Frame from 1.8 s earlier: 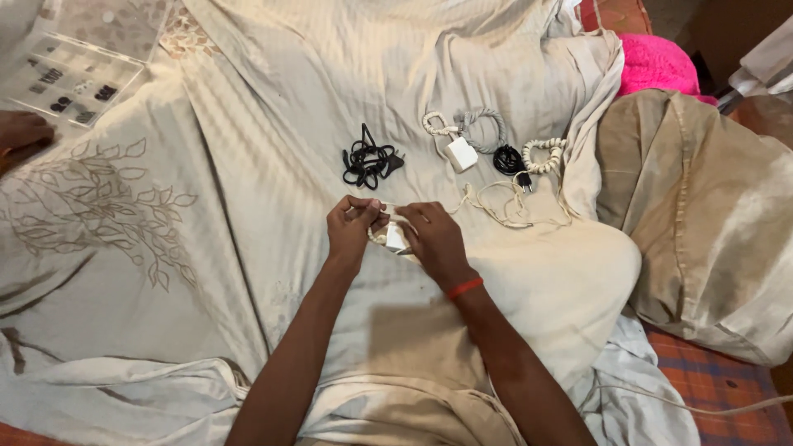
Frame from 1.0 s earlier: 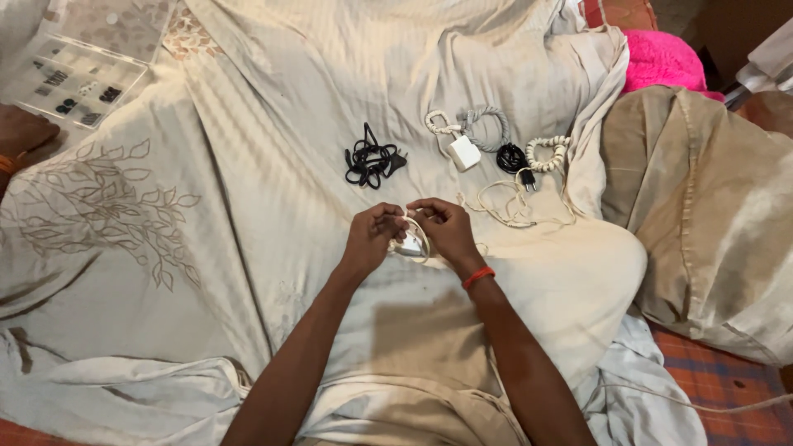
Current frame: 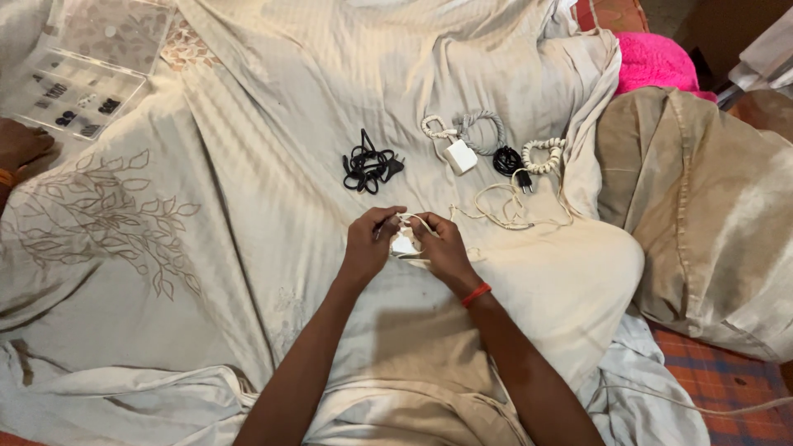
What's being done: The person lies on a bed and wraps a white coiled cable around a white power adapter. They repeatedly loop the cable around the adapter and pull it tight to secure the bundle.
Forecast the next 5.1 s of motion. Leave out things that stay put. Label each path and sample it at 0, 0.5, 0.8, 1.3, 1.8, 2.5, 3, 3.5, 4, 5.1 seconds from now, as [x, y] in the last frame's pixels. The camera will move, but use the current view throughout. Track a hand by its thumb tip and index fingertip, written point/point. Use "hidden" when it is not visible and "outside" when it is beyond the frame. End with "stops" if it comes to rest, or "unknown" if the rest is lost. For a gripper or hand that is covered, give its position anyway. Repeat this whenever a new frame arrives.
left hand: [395, 220]/[398, 207] [390, 218]/[392, 222] [383, 215]/[386, 216] [367, 206]/[371, 207] [353, 200]/[358, 201] [352, 201]/[357, 202] [360, 202]/[363, 203] [362, 202]/[366, 204] [356, 204]/[361, 205] [375, 209]/[379, 208]
right hand: [414, 221]/[406, 225] [405, 233]/[405, 224] [405, 239]/[416, 242] [441, 226]/[431, 235] [447, 251]/[446, 227] [588, 202]/[580, 205] [424, 238]/[425, 229] [396, 251]/[407, 247] [578, 202]/[561, 197] [444, 208]/[446, 201]

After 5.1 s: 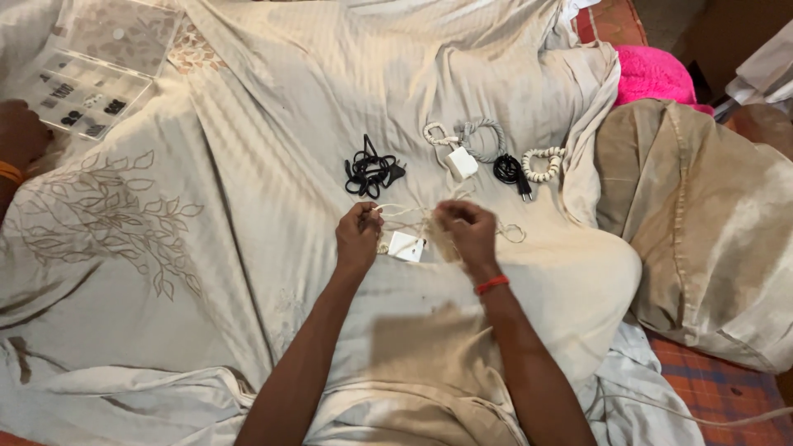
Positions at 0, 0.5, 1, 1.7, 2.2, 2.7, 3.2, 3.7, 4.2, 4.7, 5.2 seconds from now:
left hand: [376, 211]/[380, 211] [368, 207]/[372, 209] [385, 215]/[390, 217] [393, 226]/[400, 217] [398, 225]/[400, 213] [402, 226]/[400, 211] [392, 225]/[392, 213] [385, 229]/[387, 228] [401, 228]/[405, 221] [395, 240]/[405, 233] [400, 247]/[409, 240]
right hand: [445, 212]/[447, 205] [598, 206]/[604, 202] [410, 234]/[411, 220] [410, 232]/[412, 225] [416, 228]/[414, 221] [415, 228]/[413, 216] [407, 231]/[406, 219] [404, 228]/[407, 221] [408, 230]/[410, 234] [417, 242]/[416, 232] [419, 243]/[415, 238]

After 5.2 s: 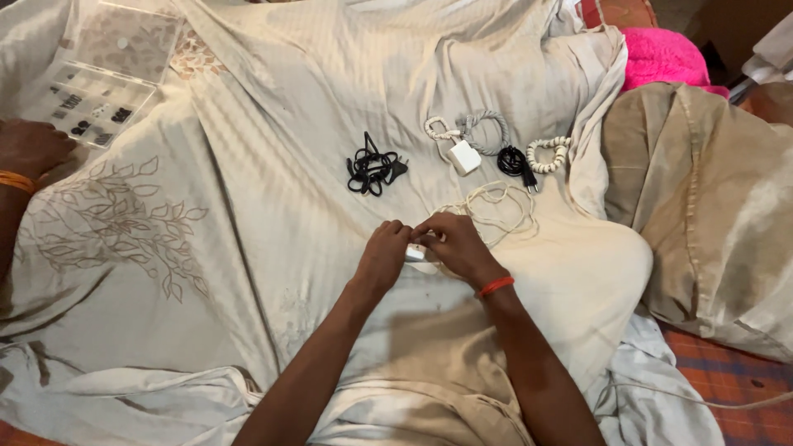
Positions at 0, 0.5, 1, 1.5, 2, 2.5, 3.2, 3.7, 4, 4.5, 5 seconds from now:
white power adapter with long cream cable: [415, 251] [412, 246] [412, 246] [407, 243] [401, 241] [403, 242] [403, 243] [407, 244] [405, 242] [402, 245] [397, 239]
left hand: [401, 245]/[410, 237] [397, 222]/[402, 217] [408, 226]/[411, 216] [394, 216]/[392, 211] [381, 207]/[385, 206] [375, 205]/[382, 203] [355, 200]/[360, 199] [349, 200]/[354, 199] [349, 200]/[354, 199] [348, 201]/[353, 201] [357, 201]/[363, 199]
right hand: [418, 240]/[414, 235] [417, 221]/[417, 223] [419, 226]/[416, 225] [421, 222]/[423, 220] [405, 241]/[412, 253] [437, 214]/[444, 238] [434, 255]/[431, 233] [430, 242]/[425, 232] [472, 223]/[463, 215] [569, 211]/[558, 224] [391, 255]/[404, 259]

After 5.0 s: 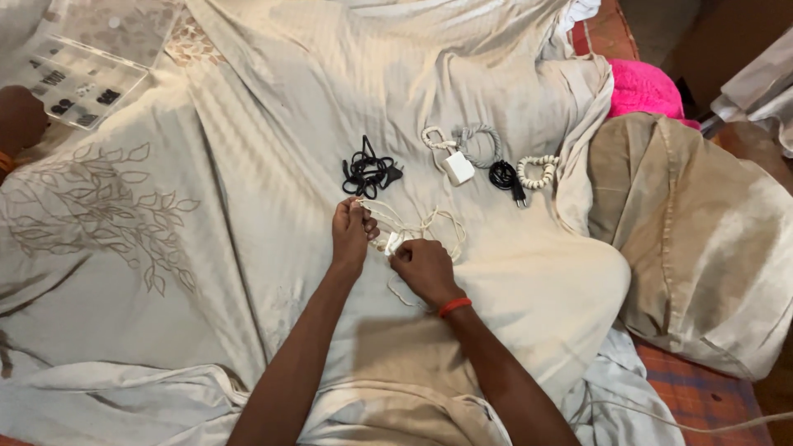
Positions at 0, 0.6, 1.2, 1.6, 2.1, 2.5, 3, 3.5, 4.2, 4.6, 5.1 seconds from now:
white power adapter with long cream cable: [395, 244] [403, 250] [402, 250] [402, 251] [404, 252] [404, 252] [399, 250] [402, 252] [410, 255] [410, 257] [407, 250]
left hand: [357, 204]/[363, 202] [354, 205]/[360, 204] [357, 206]/[362, 205] [355, 205]/[361, 204] [354, 205]/[360, 204] [364, 206]/[370, 205] [389, 216]/[395, 220] [398, 227]/[397, 225] [400, 245]/[407, 232] [409, 244]/[408, 234] [402, 226]/[402, 222]
right hand: [389, 260]/[401, 265] [652, 186]/[644, 193] [413, 249]/[415, 239] [424, 246]/[428, 246] [602, 225]/[587, 224] [511, 222]/[537, 206] [402, 239]/[405, 217] [411, 242]/[407, 233] [421, 236]/[417, 239] [423, 235]/[418, 242] [416, 237]/[418, 233]

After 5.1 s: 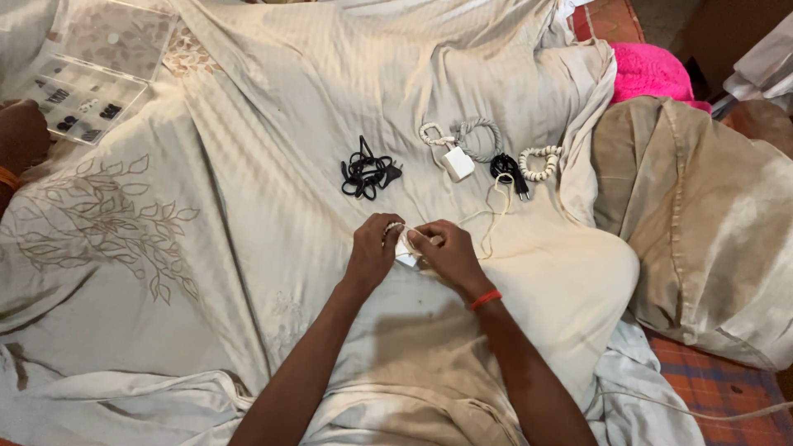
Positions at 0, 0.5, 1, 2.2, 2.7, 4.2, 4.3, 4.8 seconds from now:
left hand: [399, 225]/[398, 221] [385, 219]/[387, 219] [375, 213]/[380, 215] [362, 206]/[368, 209] [363, 205]/[369, 208] [360, 205]/[366, 208] [357, 206]/[363, 207] [353, 205]/[359, 205]
right hand: [413, 234]/[415, 231] [403, 247]/[411, 246] [440, 225]/[429, 243] [428, 253]/[432, 228] [466, 218]/[456, 219] [466, 216]/[465, 221] [462, 213]/[457, 219] [447, 251]/[447, 250]

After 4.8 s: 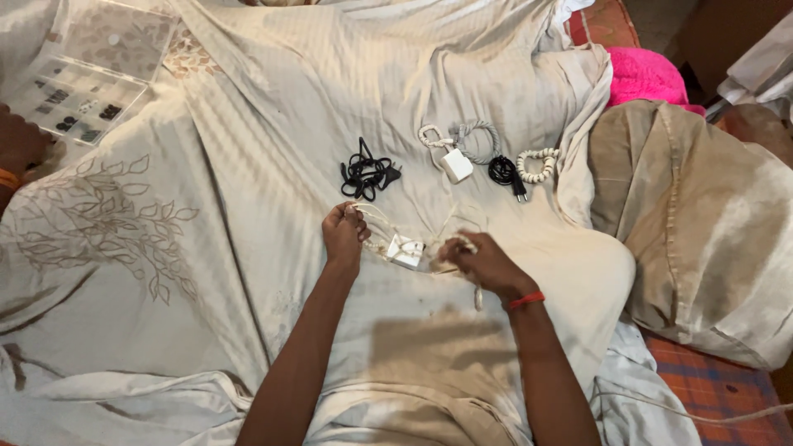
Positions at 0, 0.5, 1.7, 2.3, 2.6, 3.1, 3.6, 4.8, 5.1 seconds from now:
left hand: [351, 206]/[358, 207] [351, 206]/[357, 208] [351, 206]/[358, 207] [349, 204]/[354, 205] [357, 205]/[363, 207] [376, 211]/[379, 213] [390, 218]/[393, 220] [402, 232]/[403, 228] [403, 239]/[405, 230]
right hand: [445, 251]/[445, 251] [466, 218]/[459, 228] [474, 228]/[478, 214] [439, 280]/[442, 275] [513, 212]/[525, 197] [483, 241]/[474, 209] [411, 240]/[404, 229] [414, 226]/[415, 232] [415, 229]/[414, 239]

